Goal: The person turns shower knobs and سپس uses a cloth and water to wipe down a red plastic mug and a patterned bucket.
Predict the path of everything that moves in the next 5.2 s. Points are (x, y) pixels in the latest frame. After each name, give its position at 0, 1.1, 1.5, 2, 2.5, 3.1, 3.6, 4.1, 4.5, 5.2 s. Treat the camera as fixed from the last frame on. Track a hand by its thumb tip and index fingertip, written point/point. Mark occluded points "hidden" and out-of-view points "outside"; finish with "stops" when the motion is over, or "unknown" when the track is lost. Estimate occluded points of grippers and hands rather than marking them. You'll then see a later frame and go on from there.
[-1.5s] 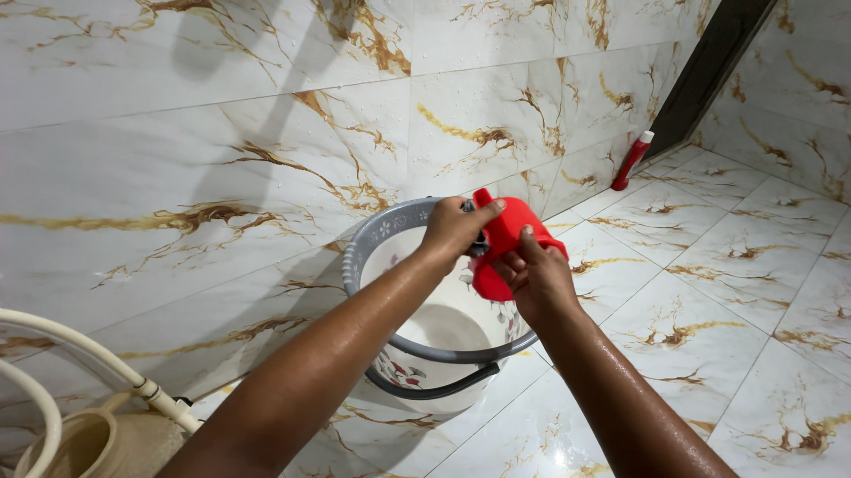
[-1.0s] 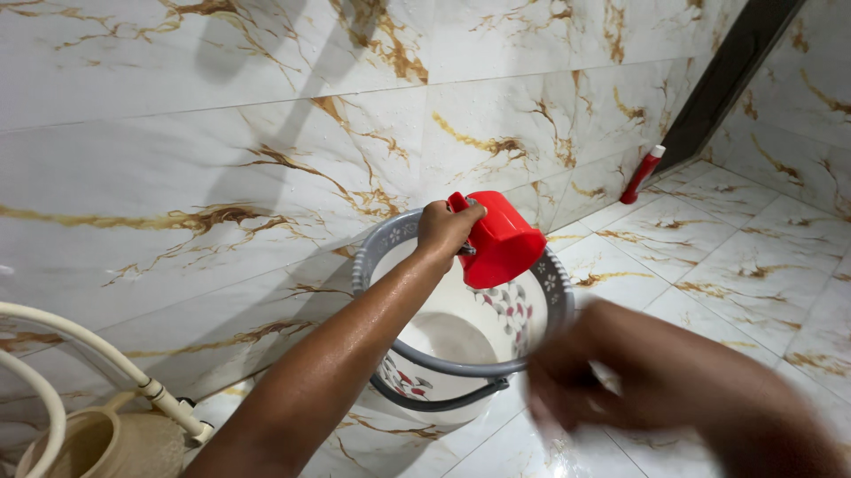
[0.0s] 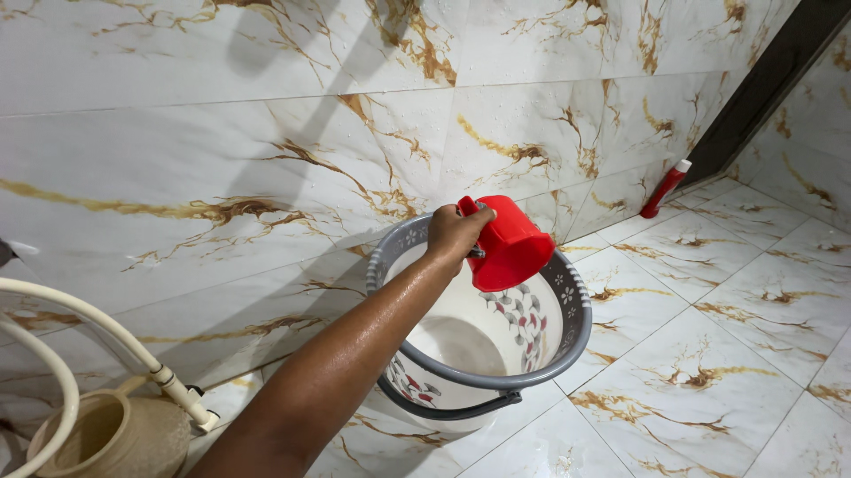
red plastic mug: (507, 243) (535, 257) (546, 257) (555, 253) (549, 258) (576, 224) (541, 240) (547, 230) (601, 219) (548, 235)
grey cloth: (475, 232) (518, 225) (541, 242) (538, 255) (538, 220) (562, 282) (520, 196) (511, 244) (506, 219) (532, 201)
left hand: (492, 211)/(482, 219) (514, 214)/(511, 197) (519, 259)/(536, 242) (520, 266)/(537, 248) (540, 229)/(542, 204) (557, 288)/(561, 280) (507, 208)/(526, 186) (521, 249)/(525, 235) (502, 231)/(505, 222) (513, 202)/(527, 188)
right hand: (540, 297)/(545, 307) (573, 269)/(548, 261) (588, 268)/(568, 260) (603, 271)/(581, 258) (584, 262)/(567, 263) (602, 249)/(583, 241) (566, 259)/(549, 251) (577, 250)/(552, 245) (601, 249)/(592, 240) (550, 275)/(543, 245)

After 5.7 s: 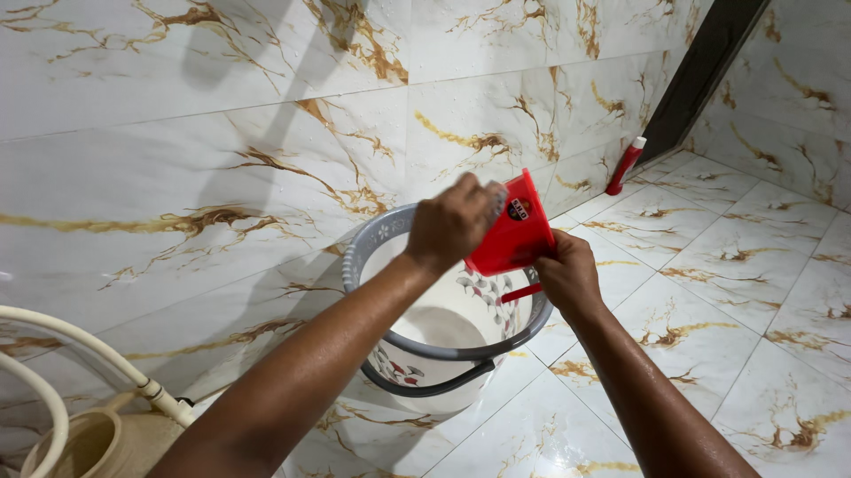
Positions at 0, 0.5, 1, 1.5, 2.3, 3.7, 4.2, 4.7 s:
red plastic mug: (512, 231) (508, 251) (499, 264) (509, 265) (550, 244) (550, 252) (552, 255) (584, 243)
grey cloth: (496, 202) (494, 204) (484, 212) (494, 209) (503, 218) (501, 210) (524, 199) (560, 209)
left hand: (497, 200)/(496, 190) (508, 208)/(502, 195) (497, 211)/(492, 198) (508, 209)/(501, 198) (517, 211)/(511, 202) (495, 212)/(505, 190) (506, 210)/(523, 186) (566, 226)/(559, 205)
right hand: (540, 265)/(523, 241) (532, 232)/(522, 247) (528, 238)/(519, 262) (542, 239)/(538, 267) (604, 214)/(585, 233) (578, 231)/(577, 219) (612, 217)/(596, 217) (650, 189)/(632, 215)

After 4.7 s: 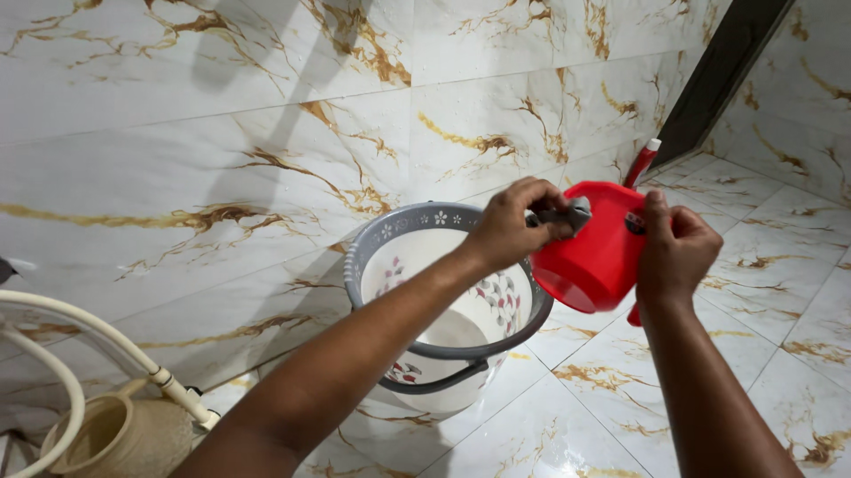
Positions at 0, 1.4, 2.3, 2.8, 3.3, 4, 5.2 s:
red plastic mug: (590, 248) (596, 253) (570, 259) (584, 238) (584, 221) stops
grey cloth: (565, 214) (562, 224) (546, 211) (552, 196) (545, 190) (542, 190) (549, 198)
left hand: (571, 231)/(564, 210) (542, 232)/(565, 213) (535, 216)/(548, 198) (544, 207)/(551, 187) (533, 203)/(539, 183) (524, 193)/(536, 182) (539, 208)/(538, 197)
right hand: (656, 194)/(639, 220) (674, 204)/(651, 227) (633, 206)/(613, 228) (652, 216)/(621, 237) (651, 215)/(627, 209) stops

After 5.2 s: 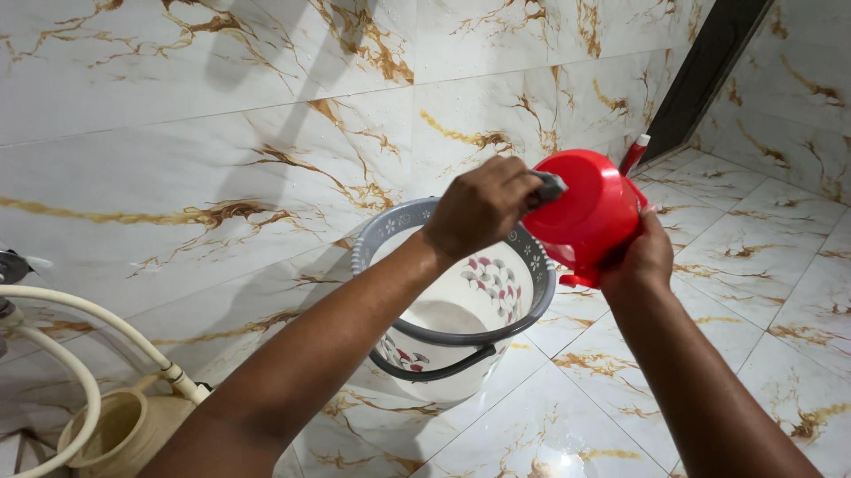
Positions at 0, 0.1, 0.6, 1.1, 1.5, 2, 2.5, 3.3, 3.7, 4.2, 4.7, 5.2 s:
red plastic mug: (584, 212) (575, 216) (578, 222) (570, 227) (547, 230) (553, 217) (432, 219) (352, 257) (430, 213) (476, 226) (472, 237) (483, 252)
grey cloth: (545, 187) (538, 178) (537, 206) (558, 213) (526, 198) (485, 213) (333, 253) (298, 305) (280, 331) (303, 202) stops
cream hand sprayer with hose: (189, 388) (189, 388) (189, 388) (189, 388) (189, 388) (189, 388) (189, 388) (220, 417) (303, 342) (426, 212) (424, 228) (330, 239)
left hand: (536, 197)/(535, 186) (523, 191)/(526, 177) (533, 213)/(531, 203) (543, 227)/(547, 215) (522, 209)/(524, 193) (472, 212)/(486, 195) (336, 249)/(325, 262) (228, 406)/(229, 403) (280, 343)/(289, 326) (349, 194)/(333, 209) (356, 184)/(343, 206) (352, 183)/(347, 207)
right hand: (652, 205)/(626, 198) (645, 208)/(622, 206) (645, 216)/(624, 215) (636, 219)/(611, 221) (602, 227)/(582, 222) (618, 217)/(594, 213) (475, 203)/(462, 191) (383, 282)/(380, 265) (445, 238)/(444, 224) (471, 257)/(469, 250) (468, 262)/(469, 258) (514, 249)/(509, 244)

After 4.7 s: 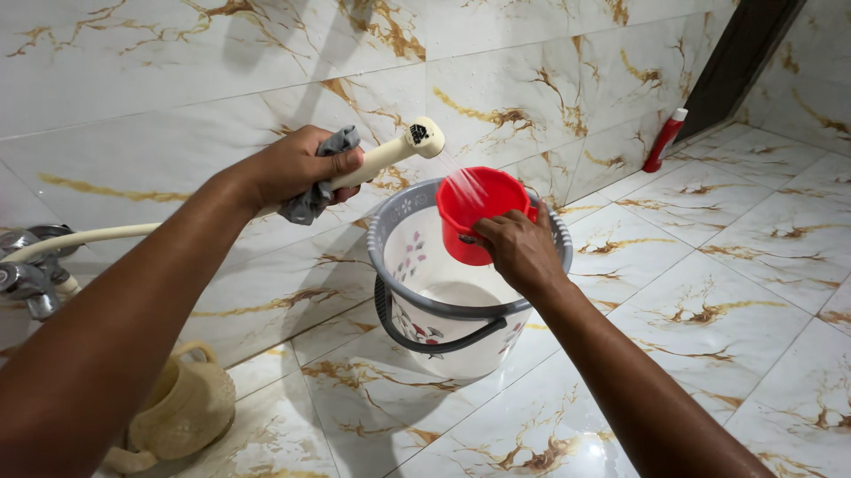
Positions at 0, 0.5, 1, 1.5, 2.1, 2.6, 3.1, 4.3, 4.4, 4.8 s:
red plastic mug: (481, 212) (488, 229) (474, 229) (460, 242) (463, 245) (477, 228) (449, 229) (457, 190) (484, 171) (523, 163)
grey cloth: (322, 177) (319, 176) (320, 183) (317, 188) (315, 197) (313, 184) (311, 190) (313, 183) (312, 182) (320, 205)
cream hand sprayer with hose: (386, 154) (316, 145) (351, 156) (356, 166) (353, 178) (340, 156) (337, 162) (340, 148) (339, 146) (345, 175)
left hand: (363, 157)/(353, 181) (359, 155)/(356, 180) (364, 168)/(354, 190) (361, 176)/(348, 199) (361, 188)/(352, 210) (356, 172)/(344, 193) (355, 175)/(343, 199) (353, 159)/(348, 181) (352, 156)/(349, 179) (359, 186)/(359, 211)
right hand: (477, 236)/(478, 234) (526, 226)/(521, 222) (498, 236)/(499, 222) (485, 266)/(463, 264) (483, 265)/(469, 268) (515, 238)/(508, 227) (500, 230)/(481, 232) (506, 192)/(496, 185) (536, 199)/(525, 192) (578, 186)/(568, 179)

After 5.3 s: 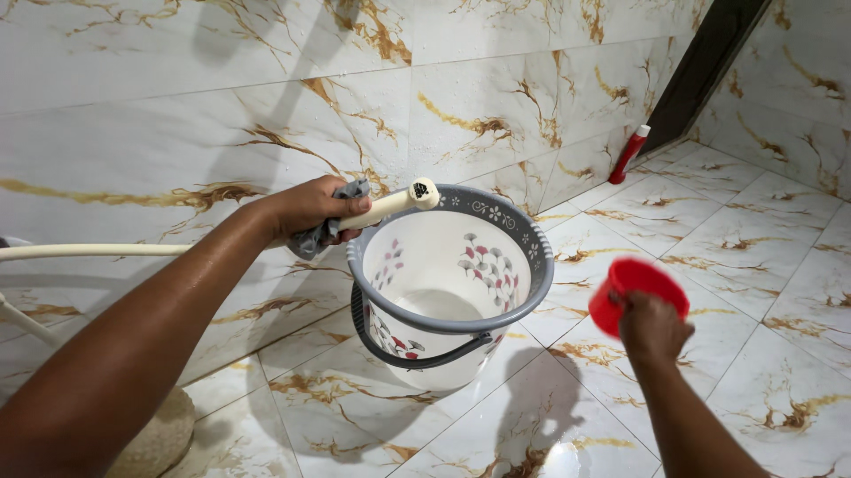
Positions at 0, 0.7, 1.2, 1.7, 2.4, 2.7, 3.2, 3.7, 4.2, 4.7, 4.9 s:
red plastic mug: (637, 295) (645, 381) (656, 392) stops
grey cloth: (328, 220) (331, 235) (330, 216) (330, 202) (340, 206) (341, 196) (334, 180) stops
cream hand sprayer with hose: (388, 204) (393, 225) (391, 205) (391, 183) (399, 186) (406, 174) (395, 153) stops
white floral bucket with grey rim: (445, 285) (445, 285) (449, 279) (467, 269) (488, 275) (488, 270) (504, 244) (491, 260) (491, 266) (497, 273) (495, 273)
left hand: (375, 204)/(362, 223) (383, 223)/(364, 242) (380, 206)/(362, 225) (374, 184)/(362, 201) (385, 191)/(371, 210) (386, 179)/(373, 200) (377, 159)/(373, 179) (374, 154)/(369, 179) (376, 160)/(364, 187) (373, 160)/(372, 181) (364, 160)/(371, 182)
right hand: (620, 296)/(625, 301) (624, 401)/(634, 396) (435, 357)/(436, 311) (542, 233)/(543, 246) (576, 249)/(571, 264) (580, 244)/(573, 259) (598, 247)/(585, 259) (557, 242)/(552, 255) (526, 249)/(534, 246) (501, 266)/(513, 263) (492, 264)/(501, 264)

